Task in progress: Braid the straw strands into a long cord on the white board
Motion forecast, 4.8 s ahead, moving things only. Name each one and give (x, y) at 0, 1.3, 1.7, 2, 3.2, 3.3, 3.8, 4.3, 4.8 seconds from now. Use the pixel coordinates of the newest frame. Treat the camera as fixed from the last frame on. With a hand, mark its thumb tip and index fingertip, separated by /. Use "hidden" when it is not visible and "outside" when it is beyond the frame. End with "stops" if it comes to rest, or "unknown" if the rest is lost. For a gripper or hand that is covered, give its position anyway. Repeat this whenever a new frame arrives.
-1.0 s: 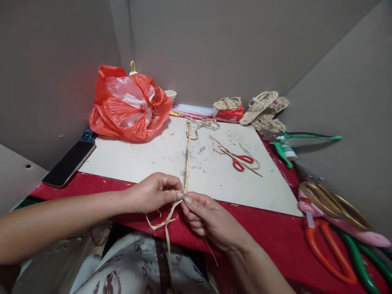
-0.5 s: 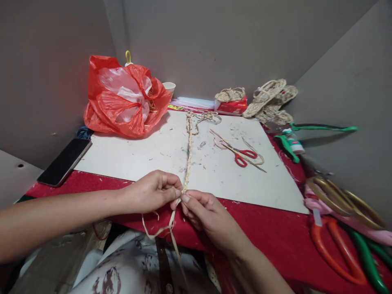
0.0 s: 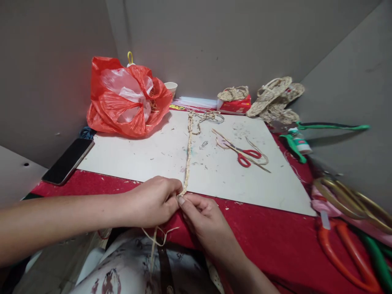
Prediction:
braided straw cord with loose strands: (187, 172) (191, 175) (187, 177) (190, 178) (194, 178) (193, 178) (191, 179) (187, 175) (187, 177)
right hand: (178, 197)/(184, 216) (186, 197)/(187, 210) (186, 202)/(188, 215) (190, 203)/(190, 215) (194, 215)/(195, 231) (193, 218)/(192, 229) (206, 245)/(201, 248) (184, 202)/(187, 223) (182, 203)/(188, 223)

